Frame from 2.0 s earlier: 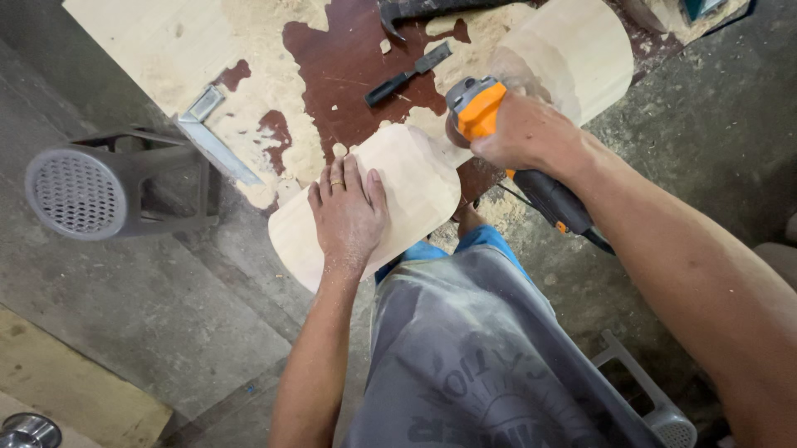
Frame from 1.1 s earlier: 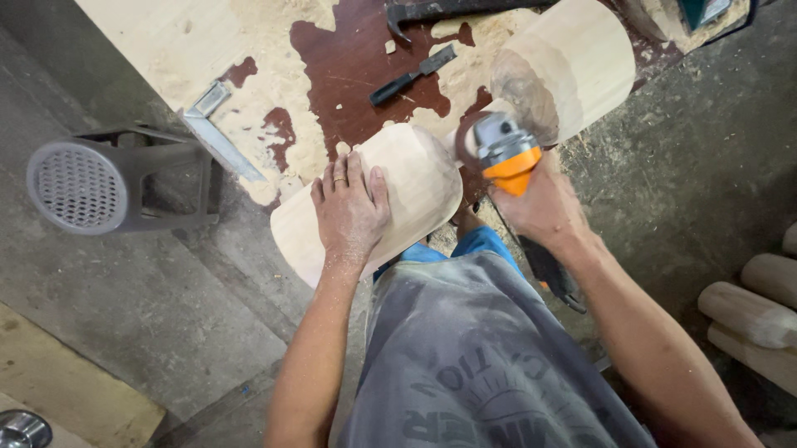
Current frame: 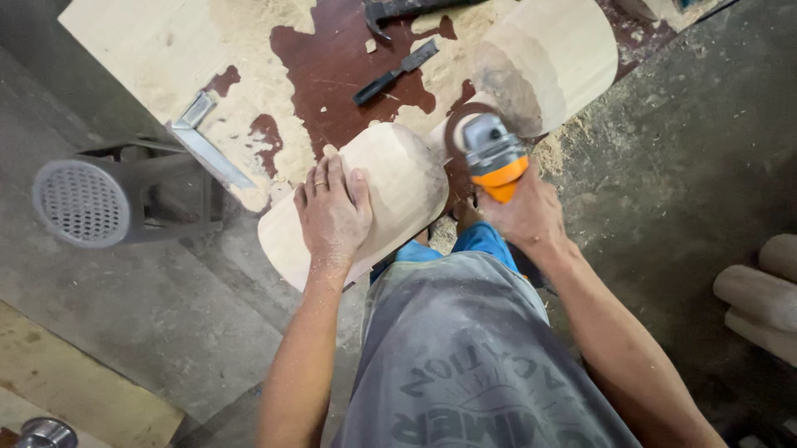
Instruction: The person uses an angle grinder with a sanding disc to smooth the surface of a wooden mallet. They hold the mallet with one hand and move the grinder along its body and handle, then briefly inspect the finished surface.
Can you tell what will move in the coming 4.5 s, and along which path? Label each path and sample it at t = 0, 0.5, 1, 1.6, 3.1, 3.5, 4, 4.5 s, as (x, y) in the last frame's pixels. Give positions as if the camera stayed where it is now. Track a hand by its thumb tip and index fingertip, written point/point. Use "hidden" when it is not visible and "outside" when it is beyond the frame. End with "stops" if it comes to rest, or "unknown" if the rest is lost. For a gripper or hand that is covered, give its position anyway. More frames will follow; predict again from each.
orange angle grinder with sanding disc: (504, 182) (491, 186) (482, 183) (475, 158) (489, 203) (485, 201) (490, 203) (493, 198)
right hand: (479, 192)/(521, 167) (474, 197)/(512, 172) (468, 192)/(503, 162) (460, 167)/(498, 140) (475, 209)/(505, 176) (471, 206)/(499, 177) (472, 210)/(506, 182) (476, 205)/(507, 174)

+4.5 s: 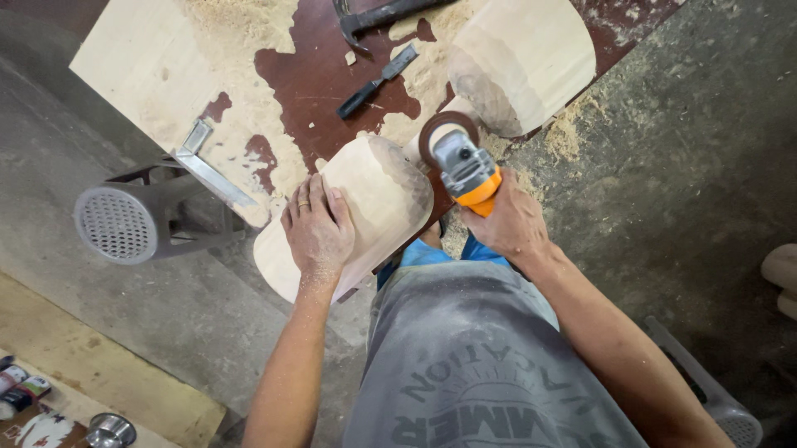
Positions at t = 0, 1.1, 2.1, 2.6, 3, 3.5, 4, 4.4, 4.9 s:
pale wooden mallet with two thick ends: (416, 149) (414, 154) (406, 155) (407, 159) (410, 153) (414, 147) (416, 148) (424, 153) (433, 156)
orange angle grinder with sanding disc: (482, 200) (480, 194) (467, 179) (462, 144) (472, 174) (476, 201) (484, 207) (525, 244) (559, 262)
left hand: (335, 193)/(315, 174) (340, 189)/(324, 172) (328, 165)/(314, 146) (331, 161)/(321, 144) (332, 162)/(324, 144) (329, 160)/(326, 147) (329, 158)/(326, 146) (431, 152)/(415, 126) (453, 165)/(439, 157)
right hand: (464, 209)/(496, 174) (462, 203)/(505, 175) (446, 194)/(491, 162) (441, 162)/(487, 117) (451, 188)/(493, 156) (457, 207)/(495, 177) (459, 211)/(497, 183) (502, 245)/(544, 225) (535, 258)/(574, 250)

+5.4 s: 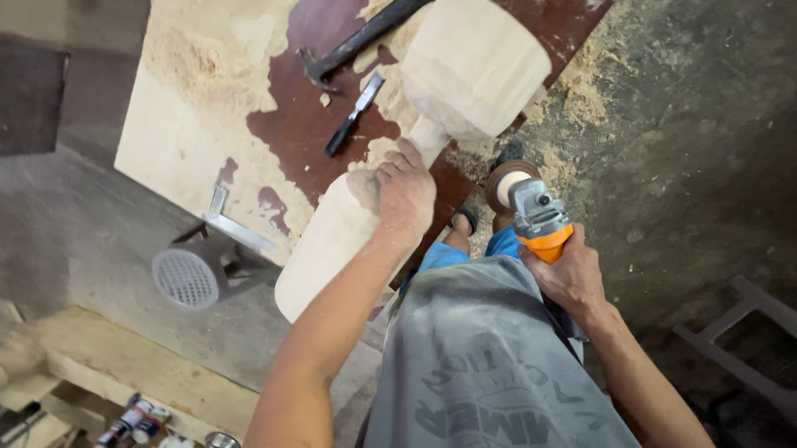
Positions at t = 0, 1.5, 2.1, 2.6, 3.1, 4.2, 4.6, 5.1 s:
pale wooden mallet with two thick ends: (408, 162) (346, 186) (339, 195) (343, 196) (344, 197) (341, 199) (350, 197) (379, 174)
orange angle grinder with sanding disc: (548, 246) (450, 192) (451, 196) (457, 185) (459, 200) (430, 183) (442, 196) (568, 225)
left hand: (421, 179)/(398, 141) (332, 223)/(309, 209) (332, 223)/(310, 208) (333, 224)/(312, 209) (331, 223)/(310, 209) (330, 221)/(310, 206) (335, 214)/(317, 199) (422, 156)/(414, 154)
right hand: (522, 252)/(562, 234) (428, 204)/(470, 168) (430, 209)/(469, 168) (430, 202)/(472, 163) (434, 209)/(475, 171) (410, 202)/(447, 149) (418, 211)/(454, 163) (539, 240)/(588, 201)

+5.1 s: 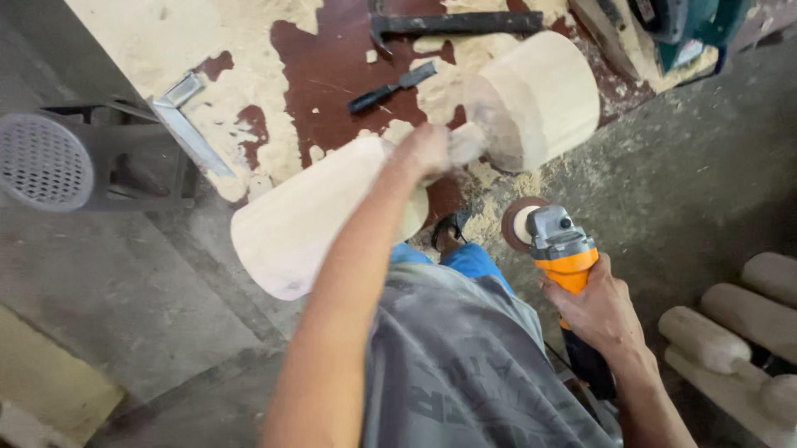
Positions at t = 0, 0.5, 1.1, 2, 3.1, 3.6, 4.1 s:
pale wooden mallet with two thick ends: (417, 163) (415, 154) (402, 157) (420, 171) (420, 171) (420, 171) (418, 182)
orange angle grinder with sanding disc: (570, 276) (585, 270) (611, 267) (667, 234) (630, 95) (564, 88) (566, 91)
left hand: (454, 164)/(443, 158) (436, 179)/(424, 154) (417, 171)/(408, 136) (649, 343)/(664, 317) (638, 176)/(597, 122) (590, 202)/(571, 202) (466, 186)/(441, 152)
right hand: (546, 281)/(589, 263) (563, 277)/(598, 258) (590, 275)/(625, 256) (662, 223)/(654, 220) (604, 116)/(603, 111) (556, 106)/(573, 89) (556, 111)/(574, 73)

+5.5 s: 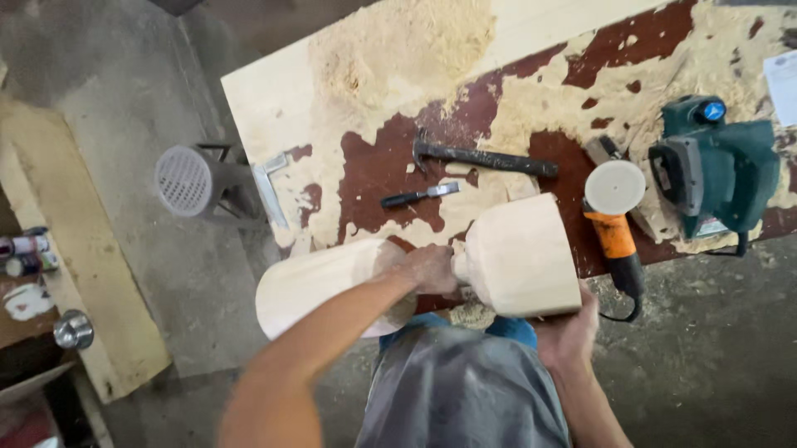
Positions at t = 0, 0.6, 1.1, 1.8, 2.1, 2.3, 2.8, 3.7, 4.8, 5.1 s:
pale wooden mallet with two thick ends: (421, 271) (429, 267) (334, 370) (337, 351) (333, 350) (305, 368) (346, 325) (396, 303) (384, 301) (404, 300)
left hand: (458, 293)/(446, 271) (430, 278)/(417, 230) outside/(151, 410) outside (100, 438)/(144, 405) (144, 378)/(185, 358) (179, 342)/(219, 333) (247, 315)/(271, 305) (266, 287)/(291, 284) (263, 284)/(290, 281)
right hand: (584, 286)/(557, 271) (522, 387)/(565, 234) outside (428, 234)/(432, 242) (424, 227)/(436, 242) (403, 236)/(425, 250) (469, 225)/(492, 248) (498, 228)/(529, 248) (502, 207)/(502, 203) (529, 201)/(535, 201)

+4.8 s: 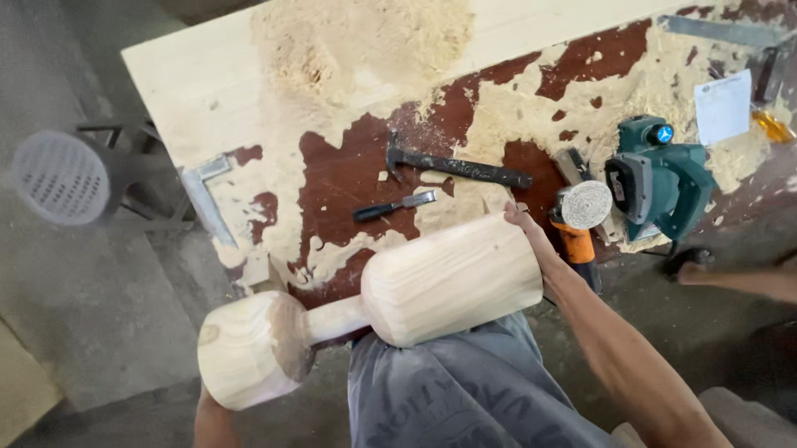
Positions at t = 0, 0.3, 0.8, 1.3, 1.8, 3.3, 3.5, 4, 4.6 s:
pale wooden mallet with two thick ends: (371, 309) (390, 305) (391, 300) (385, 292) (352, 315) stops
orange angle grinder with sanding disc: (577, 239) (577, 239) (577, 239) (589, 248) (607, 262) (584, 272) (595, 283) stops
wooden-handled wire brush: (578, 178) (578, 178) (578, 178) (578, 178) (570, 203) (586, 185) (603, 251) (591, 221) (569, 209)
left hand: (245, 319)/(270, 309) (243, 318)/(271, 307) (223, 322)/(237, 317) (420, 305)/(412, 285) (607, 318)/(591, 287) (591, 230)/(566, 214) (594, 230)/(563, 218) (582, 233)/(561, 211) (585, 227)/(562, 209)
right hand: (511, 218)/(500, 209) (533, 209)/(526, 204) (550, 221)/(545, 228) (589, 248)/(606, 234) (592, 237)/(591, 222) (604, 242)/(604, 226) (612, 287)/(623, 255) (606, 263)/(608, 238) (600, 261)/(603, 239)

